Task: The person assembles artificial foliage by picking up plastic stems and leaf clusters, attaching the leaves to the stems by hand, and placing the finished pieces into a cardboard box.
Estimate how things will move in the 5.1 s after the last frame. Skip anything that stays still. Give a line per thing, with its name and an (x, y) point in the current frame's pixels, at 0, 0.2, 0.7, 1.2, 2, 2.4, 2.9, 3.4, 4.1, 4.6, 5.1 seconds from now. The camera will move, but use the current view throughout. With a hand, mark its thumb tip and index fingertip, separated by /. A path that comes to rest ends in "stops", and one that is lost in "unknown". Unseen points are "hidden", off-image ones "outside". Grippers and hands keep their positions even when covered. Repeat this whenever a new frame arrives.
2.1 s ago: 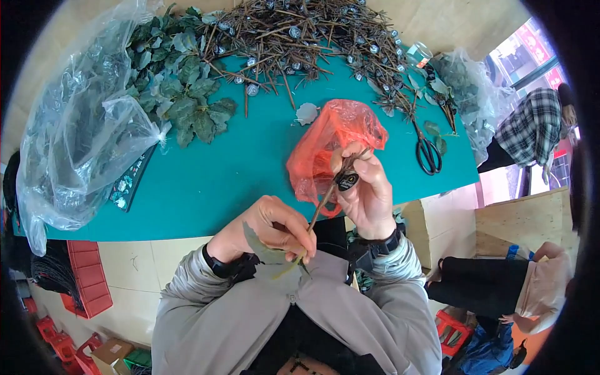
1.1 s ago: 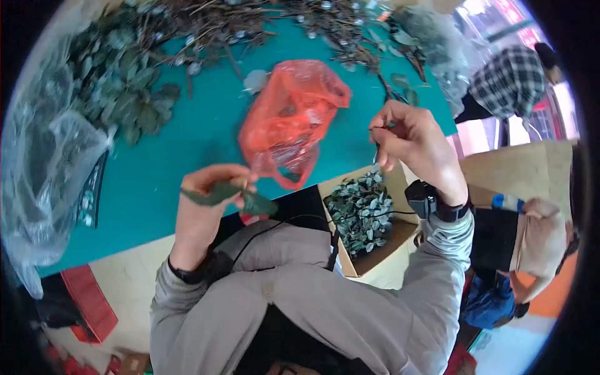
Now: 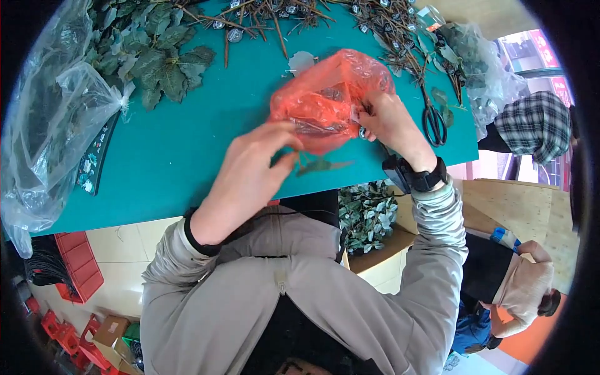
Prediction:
brown plastic stem with round tag: (369, 129) (377, 127) (386, 135) (383, 154) (351, 168) (352, 168) (348, 193) (339, 168) (345, 172) (339, 166) (345, 168)
green three-leaf cluster: (309, 164) (271, 139) (251, 125) (264, 134) (301, 208) (279, 204) (270, 191) (267, 187) (274, 193) (276, 185) (274, 184)
left hand: (289, 156)/(298, 145) (264, 134)/(271, 123) (254, 126)/(248, 110) (266, 139)/(256, 119) (320, 194)/(324, 185) (302, 183)/(302, 178) (293, 198)/(296, 189) (294, 182)/(291, 177) (301, 181)/(300, 173) (304, 174)/(303, 167) (304, 178)/(302, 172)
right hand: (364, 114)/(366, 115) (368, 110)/(372, 115) (384, 110)/(383, 110) (390, 136)/(385, 126) (375, 167)/(366, 143) (381, 171)/(362, 144) (365, 188)/(349, 161) (363, 157)/(369, 148) (358, 175)/(380, 158) (373, 166)/(381, 151) (370, 169)/(375, 159)

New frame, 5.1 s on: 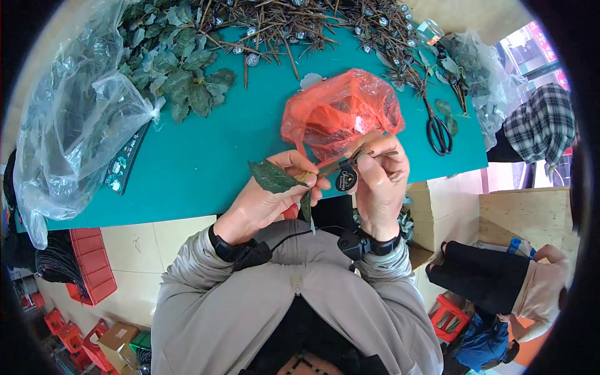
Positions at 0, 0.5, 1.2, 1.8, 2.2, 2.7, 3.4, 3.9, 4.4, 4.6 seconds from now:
brown plastic stem with round tag: (344, 164) (336, 173) (343, 176) (341, 178) (395, 161) (378, 137) (391, 131) (291, 174) (311, 186) (309, 188)
green three-leaf cluster: (286, 182) (284, 185) (287, 189) (287, 192) (265, 182) (264, 173) (268, 145) (267, 151) (243, 147) (243, 147)
left hand: (311, 176)/(309, 172) (309, 180)/(307, 176) (311, 186)/(310, 182) (312, 190)/(309, 185) (284, 174)/(283, 164) (266, 167)/(260, 158) (255, 157)/(260, 150) (256, 159)/(263, 149) (175, 164)/(178, 161) (196, 169)/(194, 161)
right hand: (363, 161)/(368, 154) (366, 164)/(369, 160) (364, 166)/(362, 150) (361, 163)/(365, 158) (399, 140)/(401, 141) (371, 124)/(376, 125) (387, 111)/(391, 113) (296, 175)/(297, 172) (318, 175)/(320, 174) (317, 177)/(318, 175)

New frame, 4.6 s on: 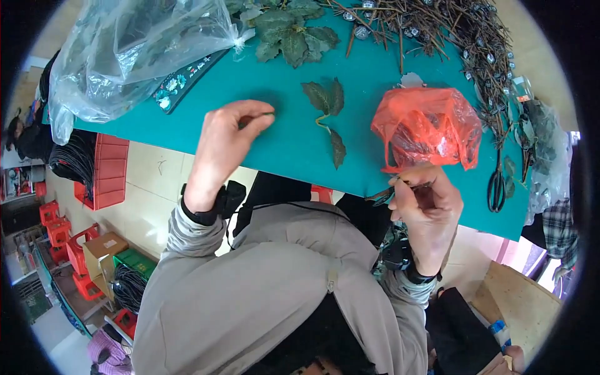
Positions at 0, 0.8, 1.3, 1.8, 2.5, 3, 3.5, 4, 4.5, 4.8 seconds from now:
brown plastic stem with round tag: (388, 191) (393, 205) (388, 207) (387, 207) (381, 206) (377, 207) (372, 209) (367, 210) (361, 205) (356, 184)
green three-leaf cluster: (327, 115) (293, 101) (288, 96) (285, 93) (302, 91) (299, 90) (301, 91) (313, 107) (331, 116) (351, 136)
left hand: (269, 117)/(268, 108) (264, 104)/(255, 98) (251, 97)/(253, 103) (233, 63)/(233, 63) (287, 108)/(270, 107) (278, 104)/(274, 116) (274, 103)/(275, 113) (248, 96)/(248, 103) (314, 138)/(305, 144) (330, 164)/(315, 171)
right hand: (400, 184)/(404, 183) (406, 196)/(411, 196) (399, 198)/(406, 196) (397, 196)/(405, 194) (393, 195)/(398, 194) unknown

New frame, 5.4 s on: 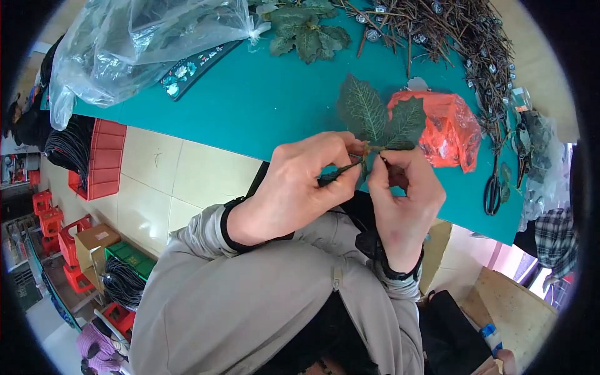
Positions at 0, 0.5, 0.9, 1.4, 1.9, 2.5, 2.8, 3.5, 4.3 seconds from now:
brown plastic stem with round tag: (381, 161) (379, 170) (397, 174) (423, 189) (391, 183) (371, 168) (379, 158) (374, 159) (356, 176)
green three-leaf cluster: (369, 136) (329, 87) (357, 136) (357, 132) (352, 113) (359, 133) (366, 138) (375, 142) (368, 159)
left hand: (350, 168)/(341, 170) (317, 112)/(312, 115) (316, 145)/(312, 154) (370, 169)/(369, 164) (338, 142)/(336, 131) (336, 158)/(320, 157) (339, 169)/(323, 163) (346, 182)/(341, 168) (346, 159)/(349, 157)
right hand: (380, 161)/(385, 159) (388, 167)/(392, 167) (407, 172)/(411, 170) (434, 186)/(440, 186) (401, 178)/(406, 174) (377, 161)/(386, 158) (377, 159)/(386, 155) (375, 160)/(383, 155) (365, 173)/(371, 167)

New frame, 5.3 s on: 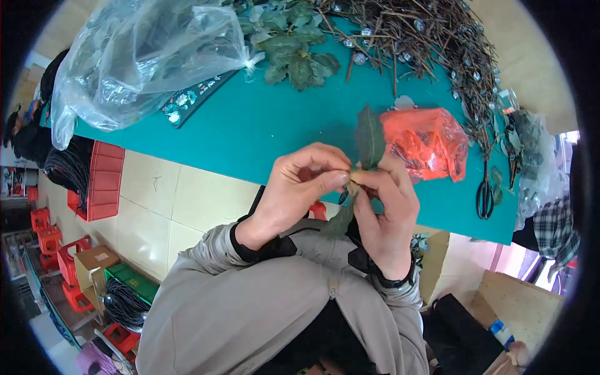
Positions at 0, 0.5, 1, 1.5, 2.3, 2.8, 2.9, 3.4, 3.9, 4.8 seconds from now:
brown plastic stem with round tag: (349, 190) (355, 187) (347, 181) (357, 182) (381, 177) (385, 190) (388, 192) (421, 211) hidden hidden
green three-leaf cluster: (358, 172) (364, 168) (345, 157) (357, 156) (384, 152) (401, 161) (405, 164) (436, 187) (422, 290) hidden
left hand: (343, 178)/(346, 170) (348, 173)/(348, 174) (332, 152)/(336, 156) (334, 150)/(344, 152) (343, 166)/(345, 155) (365, 182)/(366, 176) (367, 183)/(367, 178) (370, 201)/(376, 194) (363, 176)/(366, 172) (328, 153)/(331, 151)
right hand: (357, 190)/(361, 182) (366, 191)/(366, 178) (375, 192)/(387, 167) (367, 203)/(369, 193) (398, 201)/(396, 196) (383, 208)/(378, 209) (386, 210)/(379, 211) (428, 226)/(425, 221) (414, 299)/(412, 301) (495, 139)/(496, 135)

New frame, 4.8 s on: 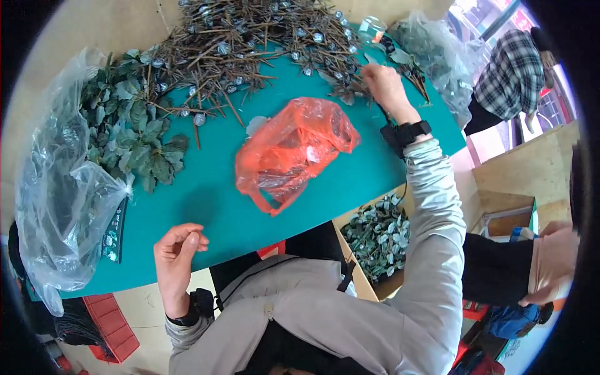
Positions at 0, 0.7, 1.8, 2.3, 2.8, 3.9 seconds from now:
brown plastic stem with round tag: hidden (369, 55) (335, 154) (330, 153) (334, 151) (345, 149)
left hand: (195, 233)/(200, 228) (203, 226)/(209, 221) (166, 227)/(172, 222) (190, 216)/(196, 215) unknown
right hand: (367, 79)/(365, 74) (382, 60)/(386, 76) (358, 170)/(359, 171) (349, 170)/(352, 170) (350, 168)/(352, 169) (358, 167)/(358, 172)

